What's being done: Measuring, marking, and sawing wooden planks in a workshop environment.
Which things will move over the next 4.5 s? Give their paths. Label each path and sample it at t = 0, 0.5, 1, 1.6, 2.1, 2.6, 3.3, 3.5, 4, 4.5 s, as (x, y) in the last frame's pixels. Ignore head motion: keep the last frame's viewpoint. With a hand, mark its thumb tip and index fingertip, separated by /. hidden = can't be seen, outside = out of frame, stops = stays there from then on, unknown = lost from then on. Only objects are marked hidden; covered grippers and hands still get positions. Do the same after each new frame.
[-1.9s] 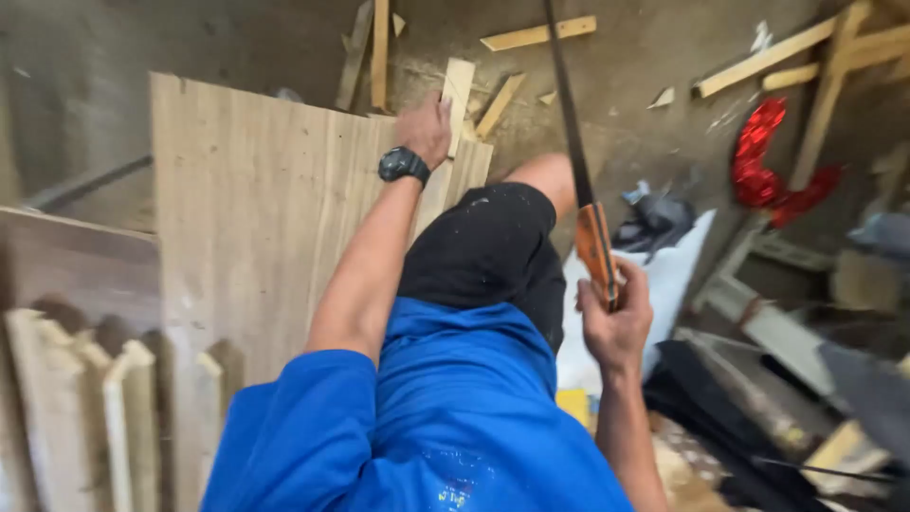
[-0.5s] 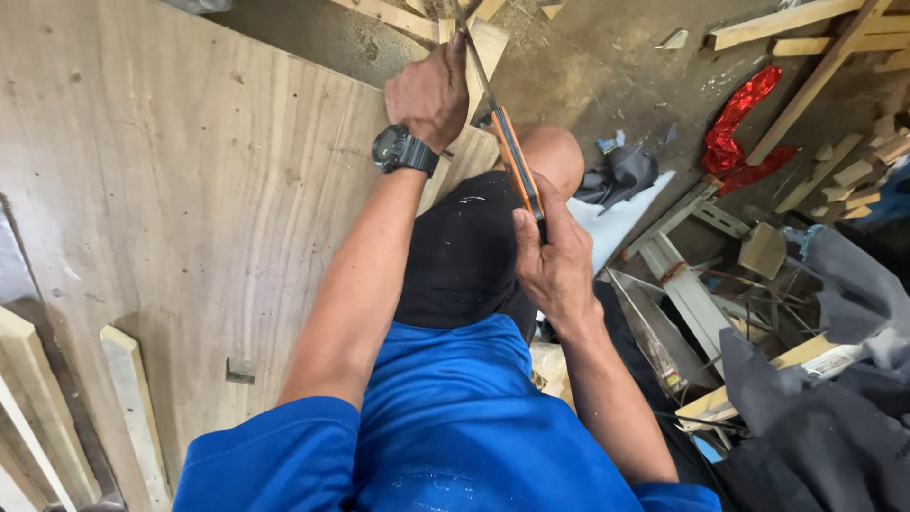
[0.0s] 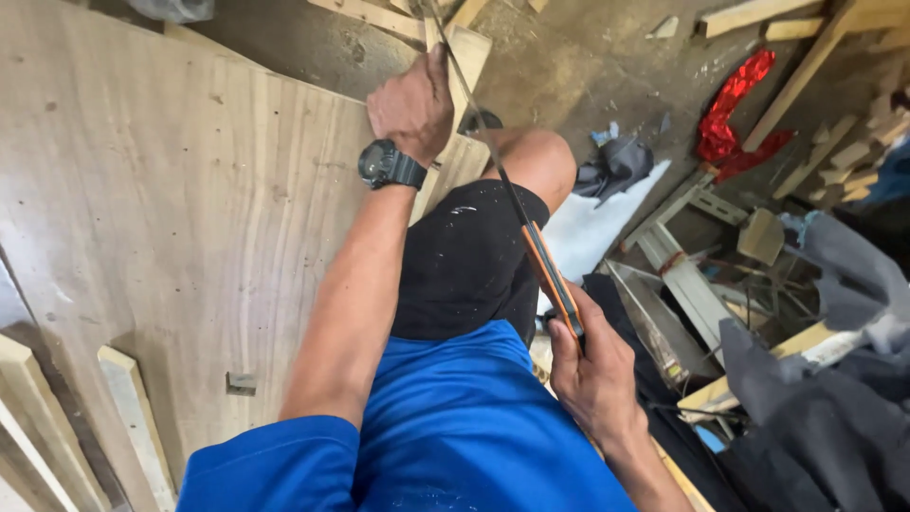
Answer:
hand saw with orange handle: (518, 206) (509, 180) (482, 114) (514, 188) (513, 205) (464, 85) (515, 203) (448, 49) (453, 58) (494, 153)
long pale wooden plank: (461, 74) (456, 68) (461, 60) (459, 63) (457, 71) (470, 65) (459, 73) (459, 59) (461, 51) (458, 67)
left hand: (441, 50)/(437, 87) (433, 47)/(427, 62) (439, 40)/(438, 90) (437, 37)/(438, 89) (437, 48)/(435, 91) (441, 90)/(446, 89) (438, 78)/(428, 99) (452, 60)/(437, 95) (435, 71)/(425, 76) (439, 88)/(432, 92)
right hand: (559, 323)/(563, 282) (545, 297)/(554, 258) (513, 214)/(513, 175) (558, 308)/(559, 270) (556, 331)/(561, 292) (488, 191)/(498, 145) (555, 332)/(562, 291) (464, 151)/(485, 143) (489, 166)/(498, 155) (512, 266)/(523, 236)

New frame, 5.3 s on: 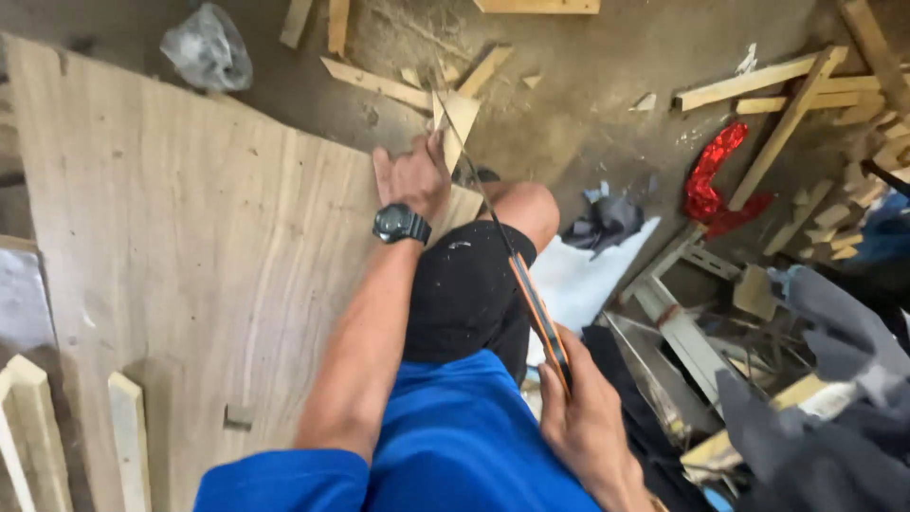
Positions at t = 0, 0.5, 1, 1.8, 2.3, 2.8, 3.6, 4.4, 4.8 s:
hand saw with orange handle: (505, 242) (493, 226) (460, 136) (485, 195) (492, 219) (503, 244) (496, 234) (475, 184) (451, 131)
left hand: (437, 130)/(429, 155) (444, 140)/(448, 142) (443, 133)/(436, 157) (439, 133)/(430, 155) (438, 134)/(427, 154) (433, 139)/(434, 149) (434, 139)/(429, 150) (434, 134)/(425, 155) (435, 158)/(430, 144)
right hand: (541, 366)/(548, 322) (511, 317)/(521, 294) (480, 223)/(486, 208) (498, 286)/(523, 260) (520, 331)/(531, 292) (535, 356)/(541, 322) (522, 347)/(529, 317) (486, 268)/(497, 237) (467, 205)/(482, 199)

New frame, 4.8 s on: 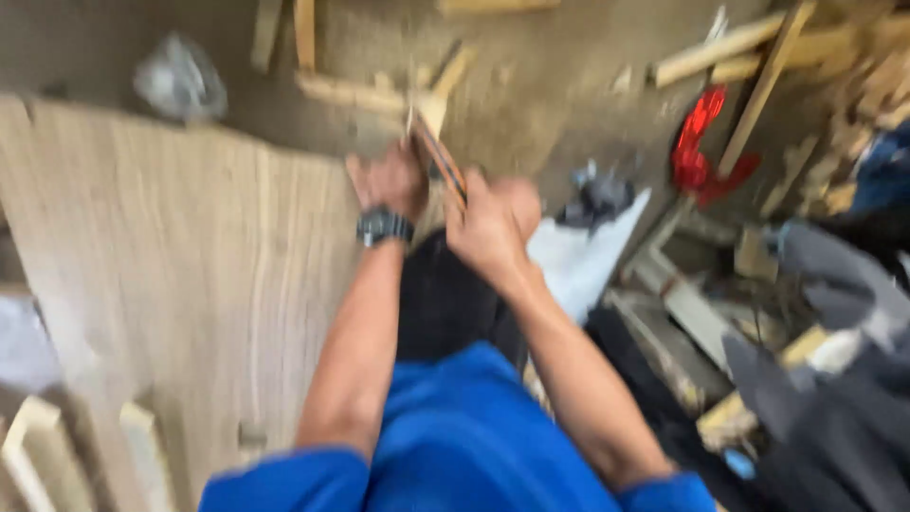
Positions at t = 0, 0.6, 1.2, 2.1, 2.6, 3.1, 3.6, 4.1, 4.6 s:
hand saw with orange handle: (424, 131) (418, 117) (488, 230) (414, 117) (419, 116) (428, 143) (457, 190) (479, 223) (478, 237)
long pale wooden plank: (429, 114) (435, 114) (431, 122) (429, 111) (430, 110) (419, 115) (421, 125) (421, 125) (415, 130)
left hand: (413, 159)/(407, 147) (413, 146)/(398, 146) (412, 131)/(406, 156) (409, 131)/(402, 157) (410, 130)/(408, 145) (403, 144)/(402, 150) (406, 134)/(400, 156) stops
right hand: (449, 202)/(463, 194) (446, 199)/(460, 187) (524, 332)/(528, 303) (447, 191)/(459, 187) (450, 200)/(460, 183) (456, 208)/(454, 193) (481, 272)/(487, 247) (508, 317)/(514, 296) (514, 328)/(518, 303)

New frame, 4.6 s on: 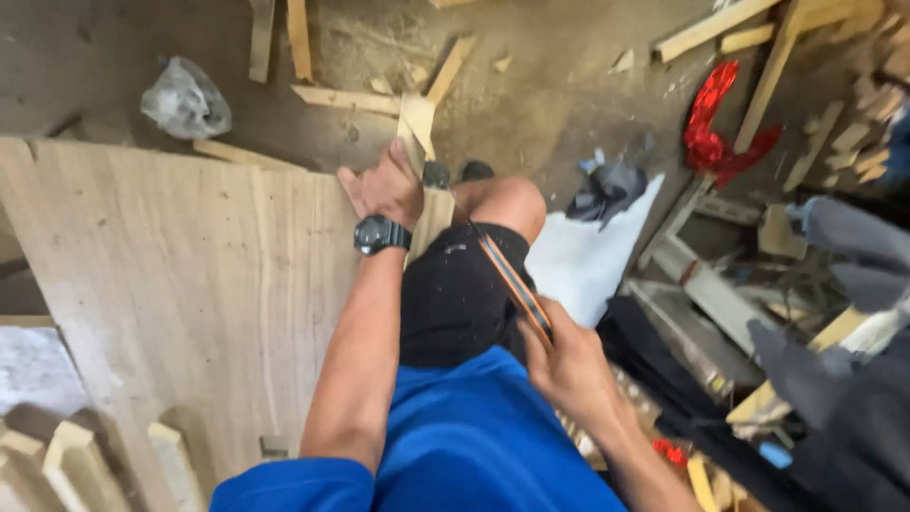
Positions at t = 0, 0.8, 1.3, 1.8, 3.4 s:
hand saw with orange handle: (479, 238) (471, 209) (463, 179) (563, 179) hidden
long pale wooden plank: (414, 131) (399, 136) (397, 133) (380, 151) (376, 427)
left hand: (397, 139)/(396, 166) (397, 139)/(393, 162) (399, 140)/(394, 164) (392, 141)/(388, 150) (435, 376)/(440, 353)
right hand: (521, 329)/(525, 302) (513, 292)/(511, 269) (492, 240)/(496, 244) (596, 262)/(598, 251) unknown

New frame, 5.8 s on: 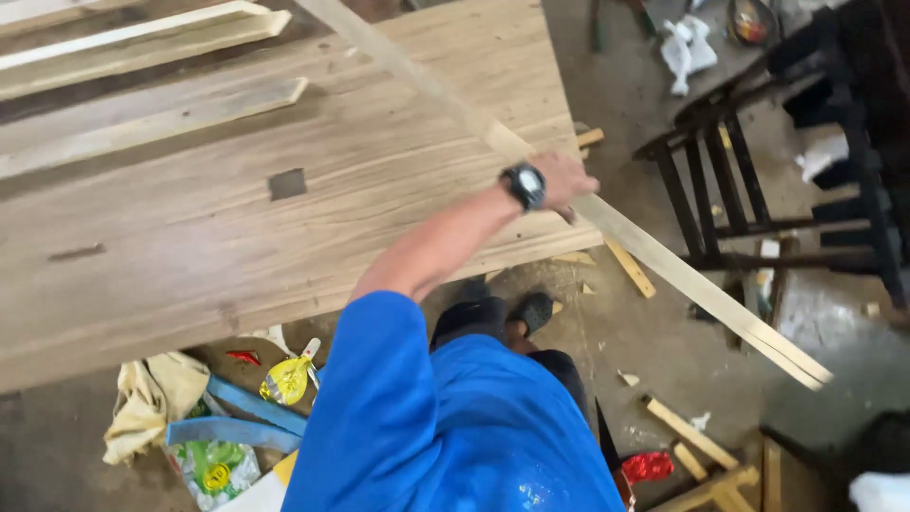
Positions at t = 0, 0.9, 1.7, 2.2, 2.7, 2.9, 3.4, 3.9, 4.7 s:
hand saw with orange handle: (611, 455) (564, 474) (589, 439) (795, 457) (650, 240) (634, 219) (629, 211) (618, 192) (612, 188)
long pale wooden plank: (505, 142) (493, 120) (507, 137) (521, 152) (564, 202) stops
left hand: (575, 224)/(592, 190) (532, 162)/(543, 144) (550, 184)/(571, 167) (599, 180)/(572, 181) (597, 178)/(557, 184) (594, 175)/(564, 182) (596, 187)/(564, 189) (591, 198)/(561, 191) (596, 192)/(565, 186)
right hand: (628, 481)/(630, 496) outside (577, 477)/(570, 484) (716, 495)/(720, 503) (653, 298)/(662, 289) (641, 279)/(649, 266) (637, 263)/(643, 252) (628, 235)/(632, 229) (623, 232)/(629, 225)

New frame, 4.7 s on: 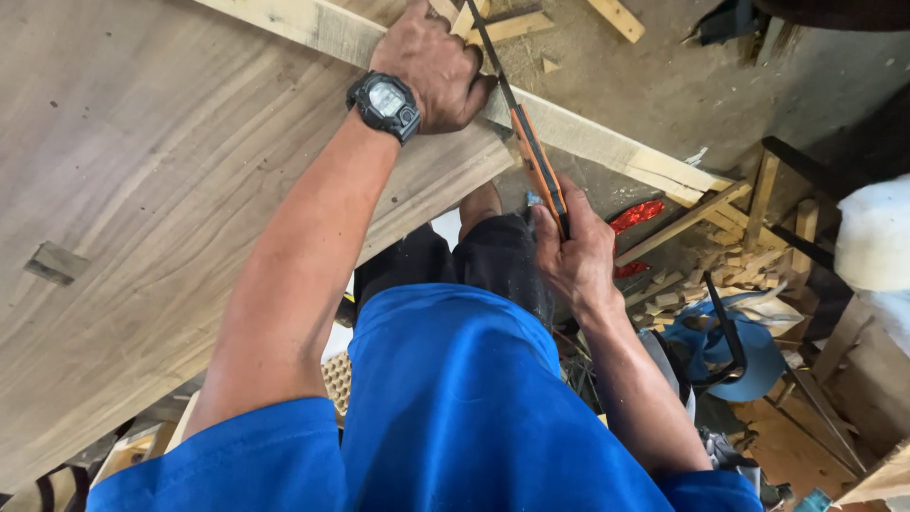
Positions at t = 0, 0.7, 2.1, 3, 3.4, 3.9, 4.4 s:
hand saw with orange handle: (513, 108) (535, 169) (523, 153) (506, 106) (502, 119) (510, 122) (551, 235)
long pale wooden plank: (462, 91) (461, 86) (425, 66) (380, 45) (375, 56) (400, 57) (378, 44)
left hand: (495, 84)/(444, 79) (494, 85)/(450, 72) (478, 47)/(448, 68) (472, 62)/(441, 68) (474, 69)/(456, 75) (465, 56)/(453, 57) (478, 49)/(428, 92)
right hand: (540, 209)/(552, 174) (564, 273)/(573, 241) (552, 272)/(559, 246) (525, 212)/(532, 183) (528, 237)/(539, 195) (530, 229)/(542, 193) (573, 345)/(581, 312)

